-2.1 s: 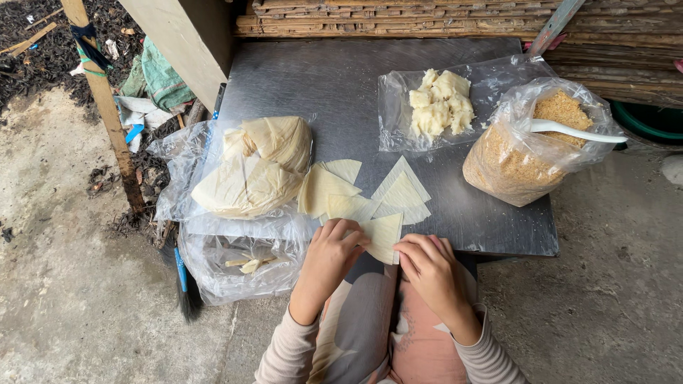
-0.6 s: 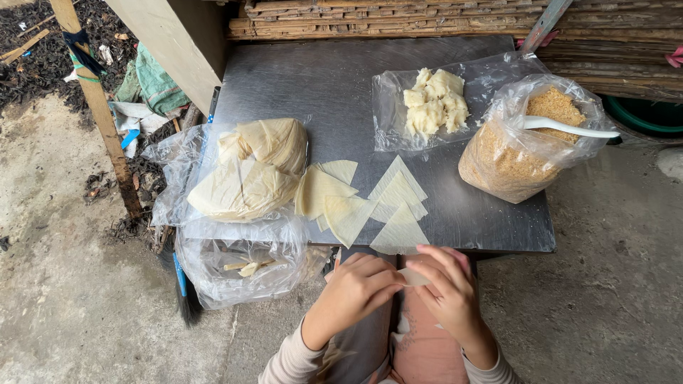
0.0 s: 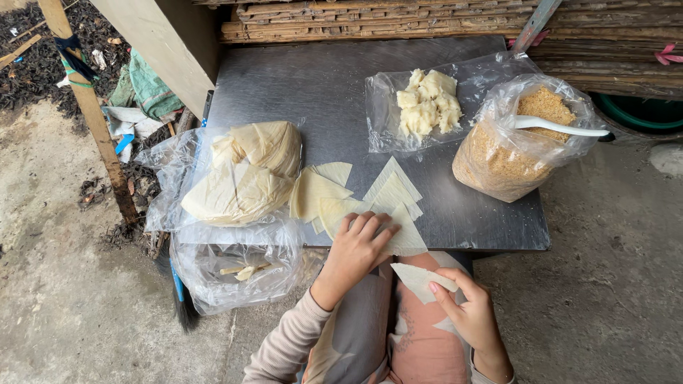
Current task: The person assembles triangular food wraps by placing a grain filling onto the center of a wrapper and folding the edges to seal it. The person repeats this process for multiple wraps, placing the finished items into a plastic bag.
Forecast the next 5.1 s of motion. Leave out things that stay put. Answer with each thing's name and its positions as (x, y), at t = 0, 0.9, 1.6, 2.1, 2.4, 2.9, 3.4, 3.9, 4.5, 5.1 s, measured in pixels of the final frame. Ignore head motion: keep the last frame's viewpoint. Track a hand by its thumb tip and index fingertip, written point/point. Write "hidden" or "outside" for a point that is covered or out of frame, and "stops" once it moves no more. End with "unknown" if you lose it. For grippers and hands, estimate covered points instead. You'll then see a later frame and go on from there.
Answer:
pale triangular wrapper: (403, 235) (401, 205) (396, 216) (396, 216) (396, 216) (396, 216) (396, 216) (396, 216) hidden hidden
pale triangular wrapper: (420, 281) (421, 286) (424, 223) (394, 232) (392, 236) (395, 238) (403, 237) stops
left hand: (390, 254)/(397, 224) (397, 200)/(395, 194) (389, 245)/(388, 235) (374, 250)/(373, 240) (371, 255)/(373, 242) (357, 263)/(377, 241) (372, 242)/(373, 224) (345, 217)/(335, 198) (409, 241)/(379, 203) (408, 242)/(377, 204)
right hand: (432, 286)/(435, 276) (435, 290)/(433, 282) (436, 226)/(435, 216) (415, 244)/(412, 233) (412, 251)/(410, 239) (410, 271)/(413, 240) (415, 136)/(401, 123) (418, 152)/(413, 151) (433, 230)/(403, 209) (440, 208)/(410, 183)

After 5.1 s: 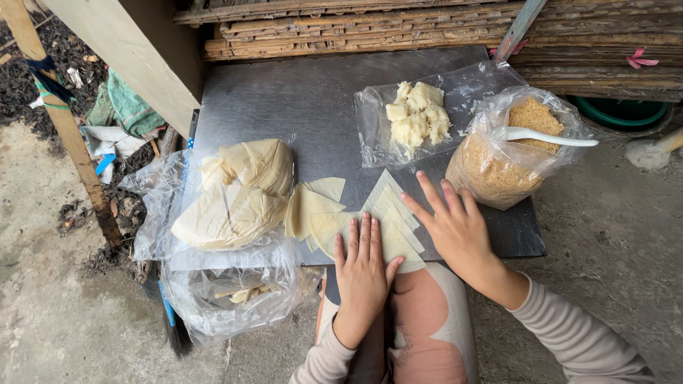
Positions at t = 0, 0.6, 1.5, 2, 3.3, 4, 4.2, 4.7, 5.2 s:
left hand: (403, 255)/(371, 218) (404, 254)/(373, 217) (404, 255)/(372, 215) (387, 240)/(376, 214) (383, 234)/(378, 217) (379, 234)/(378, 218) stops
right hand: (433, 219)/(402, 196) (435, 234)/(391, 225) (424, 177)/(410, 167) (416, 210)/(392, 188) (428, 203)/(385, 191) (424, 202)/(384, 188) (420, 188)/(390, 165) (423, 191)/(383, 177) (423, 185)/(384, 171)

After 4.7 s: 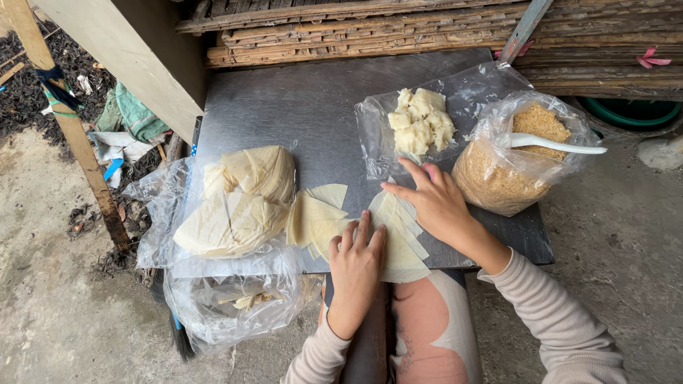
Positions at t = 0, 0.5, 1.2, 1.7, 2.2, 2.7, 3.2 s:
right hand: (424, 198)/(383, 184) (424, 192)/(385, 179) (417, 187)/(383, 170) (420, 187)/(394, 171) (417, 191)/(390, 180) (410, 196)/(393, 192) (434, 218)/(392, 215)

